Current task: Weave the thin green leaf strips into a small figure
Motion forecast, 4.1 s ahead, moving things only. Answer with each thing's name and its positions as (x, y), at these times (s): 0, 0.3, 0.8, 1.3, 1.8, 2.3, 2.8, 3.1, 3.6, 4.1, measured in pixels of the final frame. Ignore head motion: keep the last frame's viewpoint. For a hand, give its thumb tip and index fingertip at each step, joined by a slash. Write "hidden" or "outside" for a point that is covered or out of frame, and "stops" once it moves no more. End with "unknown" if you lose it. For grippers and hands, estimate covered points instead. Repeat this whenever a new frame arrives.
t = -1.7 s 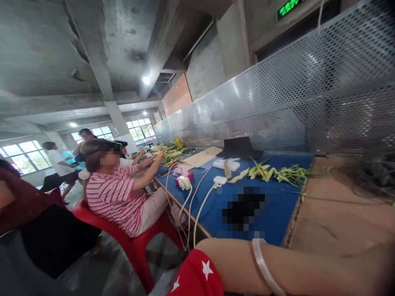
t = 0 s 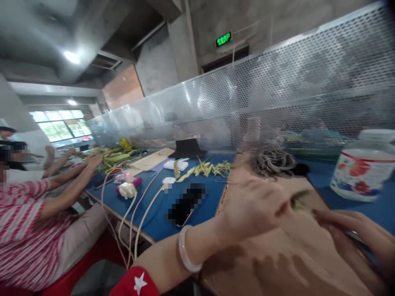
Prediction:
small woven green leaf figure: (299, 201) (294, 196) (294, 196) (294, 196) (289, 189) (281, 192) (288, 195) (287, 200) (285, 197) (279, 209)
left hand: (283, 198)/(282, 196) (280, 207)/(280, 191) (282, 235)/(283, 223) (273, 211)/(275, 191) (266, 205)/(266, 209) (272, 196)/(275, 196) (280, 203)/(288, 201) (281, 210)/(291, 212) (278, 200)/(277, 201) (276, 208)/(273, 210)

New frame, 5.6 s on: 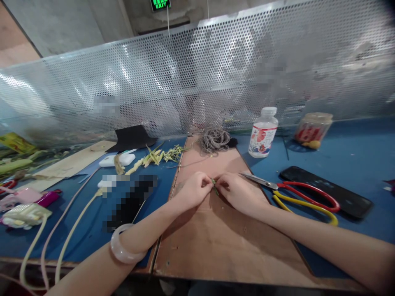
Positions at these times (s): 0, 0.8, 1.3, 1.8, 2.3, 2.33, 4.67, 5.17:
left hand: (213, 185)/(212, 188) (213, 183)/(212, 186) (216, 186)/(215, 187) (213, 183)/(214, 186) (212, 184)/(216, 186) (213, 184)/(216, 186) (214, 194)/(213, 195) (215, 184)/(216, 186)
right hand: (222, 186)/(217, 189) (221, 184)/(215, 189) (220, 186)/(215, 190) (218, 185)/(211, 180) (220, 182)/(216, 185) (220, 183)/(216, 186) unknown

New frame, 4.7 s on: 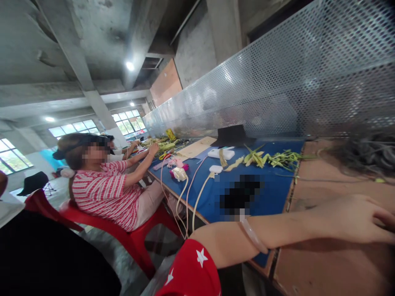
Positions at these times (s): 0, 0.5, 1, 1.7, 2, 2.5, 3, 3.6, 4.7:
left hand: outside outside outside outside outside outside outside outside outside/(382, 208)

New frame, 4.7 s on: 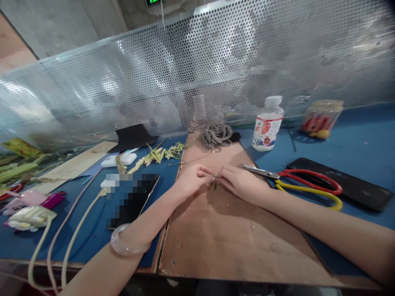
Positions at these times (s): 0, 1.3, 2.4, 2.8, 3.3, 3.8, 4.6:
right hand: (219, 180)/(220, 182) (221, 190)/(221, 187) (220, 187)/(224, 188) (219, 182)/(223, 187) (224, 183)/(222, 186) (220, 181)/(217, 185) (219, 183)/(219, 186)

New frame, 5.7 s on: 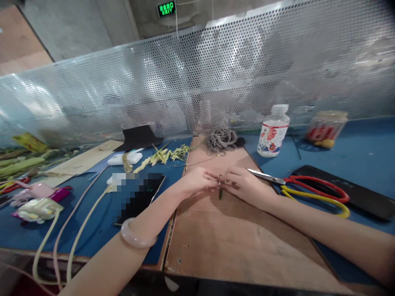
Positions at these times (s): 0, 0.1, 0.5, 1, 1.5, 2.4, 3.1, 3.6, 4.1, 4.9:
right hand: (223, 185)/(219, 183) (223, 186)/(220, 184) (225, 183)/(220, 183) (225, 183)/(224, 186) (230, 186)/(229, 188) (228, 185)/(228, 190) (228, 188)/(226, 186) stops

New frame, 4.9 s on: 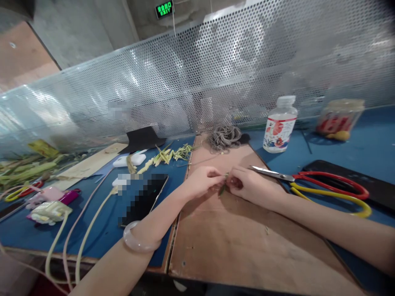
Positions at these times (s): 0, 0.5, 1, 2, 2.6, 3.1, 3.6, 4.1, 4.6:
left hand: (227, 179)/(226, 182) (228, 181)/(224, 184) (228, 180)/(222, 187) (226, 180)/(222, 187) (227, 181)/(223, 186) (227, 182)/(225, 186) (228, 181)/(221, 188) (226, 176)/(226, 182) (227, 181)/(229, 179)

